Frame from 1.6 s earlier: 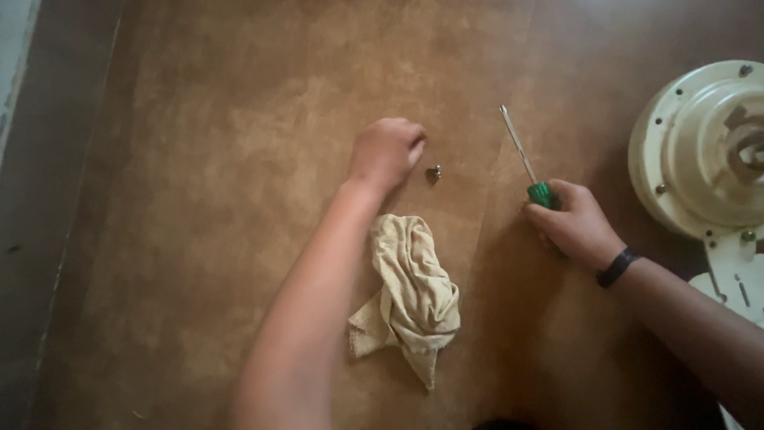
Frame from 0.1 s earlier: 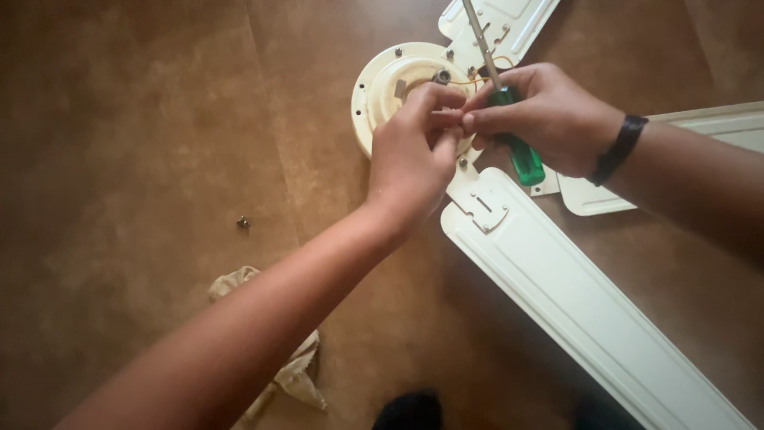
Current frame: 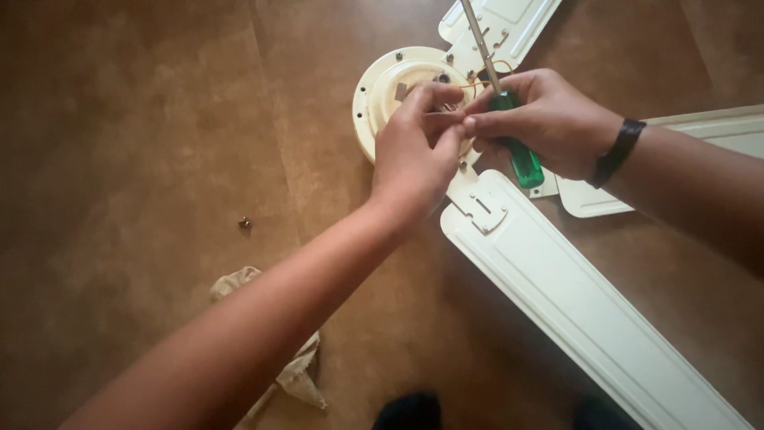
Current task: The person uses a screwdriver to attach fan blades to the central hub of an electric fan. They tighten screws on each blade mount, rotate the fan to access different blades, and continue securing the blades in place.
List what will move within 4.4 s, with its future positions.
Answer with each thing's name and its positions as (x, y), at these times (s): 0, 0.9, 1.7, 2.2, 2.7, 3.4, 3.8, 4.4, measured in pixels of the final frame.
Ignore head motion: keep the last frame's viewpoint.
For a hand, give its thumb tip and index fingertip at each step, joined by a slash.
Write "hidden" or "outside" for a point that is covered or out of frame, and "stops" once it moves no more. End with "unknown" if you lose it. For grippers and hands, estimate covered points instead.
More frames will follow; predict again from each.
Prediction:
green-handled screwdriver: (499, 93) (488, 143) (486, 142) (690, 220) outside (541, 191) (551, 209) (553, 213)
cream ceiling fan with two blades: (414, 109) (422, 121) (421, 118) (421, 117) (420, 116) (413, 124) (418, 127) (418, 133)
small dark screw: hidden hidden (458, 167) hidden hidden hidden (529, 224) (529, 224)
left hand: (463, 123)/(456, 97) (462, 236)/(461, 249) (360, 83)/(363, 102) (359, 94)/(363, 114) (358, 95)/(361, 111) (354, 114)/(365, 132) (361, 119)/(366, 141) (362, 125)/(363, 148)
right hand: (474, 124)/(467, 119) (468, 170)/(466, 166) (465, 167)/(463, 165) (648, 230)/(663, 240) (758, 352)/(756, 354) (530, 202)/(518, 189) (537, 220)/(526, 210) (539, 221)/(529, 217)

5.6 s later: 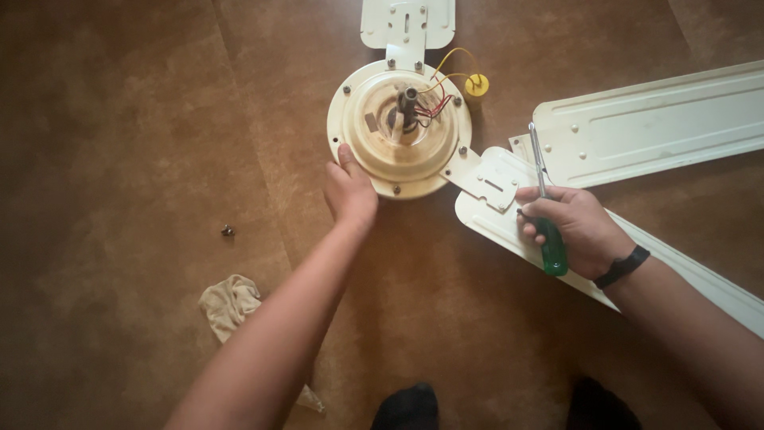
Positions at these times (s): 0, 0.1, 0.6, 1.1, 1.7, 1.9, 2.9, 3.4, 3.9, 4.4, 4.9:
green-handled screwdriver: (544, 199) (543, 198) (543, 198) (540, 201) (538, 204) (538, 205) (539, 198) (539, 197) (541, 197) (551, 184) (521, 195)
small dark screw: (521, 211) (519, 211) (519, 211) (518, 216) (516, 221) (516, 223) (516, 216) (516, 215) (518, 212) (522, 199) (499, 204)
left hand: (344, 144)/(349, 169) (344, 146)/(351, 170) (345, 147)/(348, 169) (342, 143)/(345, 165) (340, 136)/(343, 157) (340, 136)/(344, 159) (340, 140)/(344, 163) (340, 140)/(344, 164) (339, 145)/(341, 163) (505, 209)/(497, 184) (499, 213)/(495, 204)
right hand: (527, 208)/(517, 199) (527, 207)/(518, 198) (528, 207)/(523, 206) (524, 212)/(519, 208) (524, 215)/(519, 211) (524, 217)/(520, 213) (521, 211)/(518, 207) (522, 210)/(519, 207) (526, 209)/(521, 207) (540, 198)/(529, 197) (509, 202)/(503, 206)

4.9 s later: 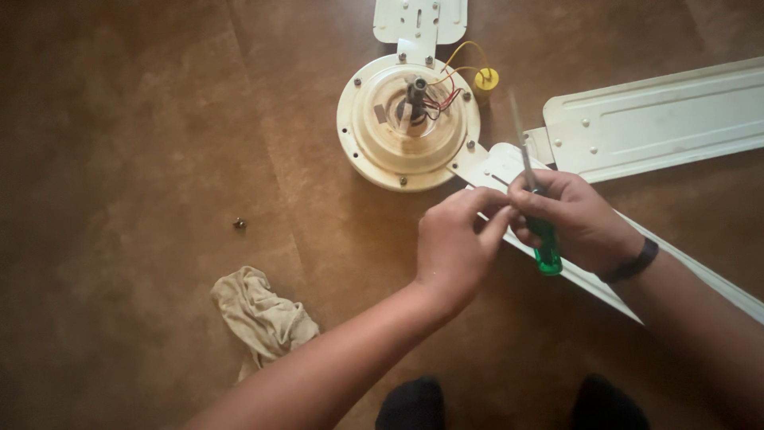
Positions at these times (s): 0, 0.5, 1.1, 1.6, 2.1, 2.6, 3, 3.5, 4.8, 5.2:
green-handled screwdriver: (534, 191) (509, 163) (491, 151) (496, 146) (490, 148) (486, 150) (485, 151) (499, 157) (503, 104) (517, 104)
small dark screw: (511, 201) (484, 180) (464, 165) stops
left hand: (511, 209)/(507, 200) (472, 187)/(475, 181) (450, 202)/(446, 210) (440, 196)/(436, 205) (424, 177)/(416, 201) (425, 176)/(420, 196) (423, 176)/(419, 196) (433, 178)/(415, 207) (469, 152)/(452, 135) (465, 169)/(453, 164)
right hand: (521, 199)/(515, 203) (493, 180)/(488, 177) (475, 162)/(472, 163) (478, 156)/(476, 157) (470, 159)/(474, 163) (463, 162)/(472, 163) (460, 163)/(473, 164) (492, 175)/(485, 171) (509, 77)/(507, 23) (533, 66)/(532, 8)

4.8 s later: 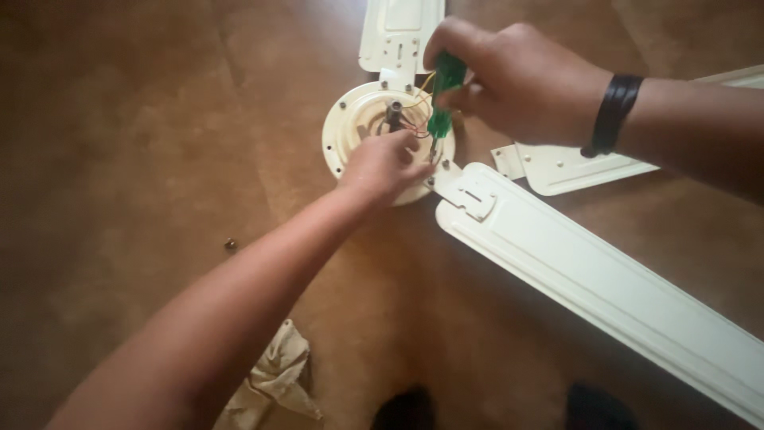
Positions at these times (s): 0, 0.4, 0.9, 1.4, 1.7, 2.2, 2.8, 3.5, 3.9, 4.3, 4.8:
green-handled screwdriver: (441, 119) (451, 120) (449, 120) (452, 121) (450, 125) (437, 132) (443, 137) (443, 143) (452, 143) (442, 143) (442, 141)
left hand: (430, 167)/(417, 155) (430, 183)/(420, 180) (430, 181)/(427, 177) (429, 180)/(425, 178) (427, 181)/(424, 180) (436, 171)/(425, 170) (413, 182)/(402, 184) (415, 190)/(413, 178) (422, 188)/(416, 180) (420, 180)/(417, 177) (418, 181)/(421, 176)
right hand: (442, 100)/(437, 63) (459, 92)/(453, 53) (456, 92)/(450, 50) (457, 94)/(455, 56) (443, 121)/(467, 84) (428, 122)/(477, 96) (457, 126)/(457, 104) (448, 135)/(462, 99) (446, 128)/(499, 110) (419, 123)/(460, 112) (455, 130)/(463, 108)

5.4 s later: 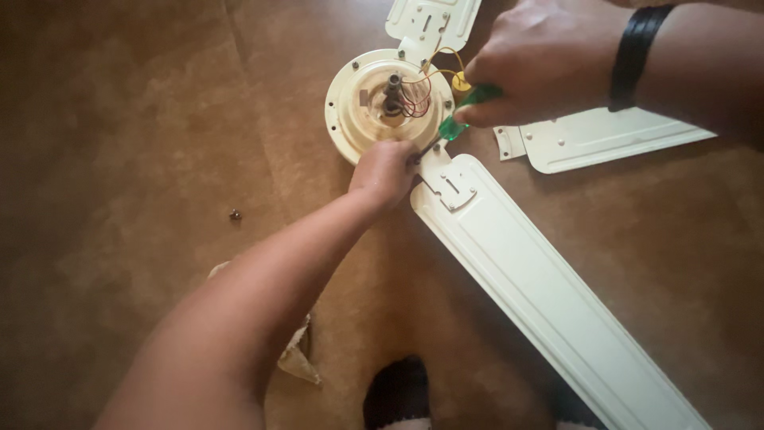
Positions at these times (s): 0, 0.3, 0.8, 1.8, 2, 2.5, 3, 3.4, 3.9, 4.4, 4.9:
green-handled screwdriver: (452, 127) (440, 114) (438, 118) (438, 129) (442, 120) (430, 130) (426, 124) (425, 116) stops
left hand: (414, 163)/(416, 159) (420, 166)/(416, 158) (419, 165)/(416, 158) (416, 166)/(417, 160) (417, 166)/(418, 162) (419, 155)/(420, 147) (447, 132)/(418, 105) (441, 117)/(420, 106) (437, 117)/(429, 91) (453, 127)/(412, 102) (443, 109)/(408, 102)
right hand: (460, 117)/(507, 97) (418, 89)/(489, 82) (451, 94)/(431, 82) (437, 125)/(433, 76) (454, 110)/(446, 85) (383, 107)/(434, 80) (386, 92)/(441, 90) (416, 78)/(442, 65) (444, 98)/(417, 86) (433, 95)/(435, 74) (416, 102)/(440, 76)

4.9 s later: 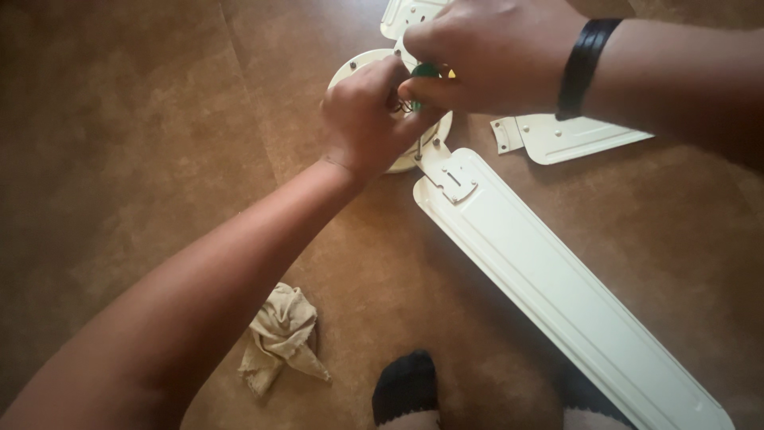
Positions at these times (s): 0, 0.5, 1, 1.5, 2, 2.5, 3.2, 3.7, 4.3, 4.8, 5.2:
green-handled screwdriver: (420, 103) (417, 110) (415, 99) (414, 104) (415, 105) (420, 99) (412, 106) (414, 106) (419, 108) (432, 100) (435, 116)
left hand: (440, 98)/(406, 92) (433, 108)/(413, 91) (433, 105)/(412, 91) (432, 111)/(418, 87) (431, 116)/(418, 88) (430, 115)/(420, 91) (433, 111)/(418, 67) (431, 110)/(414, 79) (436, 108)/(420, 88) (445, 121)/(424, 101) (448, 131)/(440, 96)
right hand: (413, 91)/(436, 65) (418, 93)/(448, 77) (428, 92)/(416, 70) (430, 95)/(423, 75) (427, 102)/(423, 72) (416, 113)/(437, 80) (434, 98)/(410, 84) (437, 102)/(419, 84) (437, 101)/(407, 84) (423, 119)/(450, 81) (426, 123)/(449, 95)

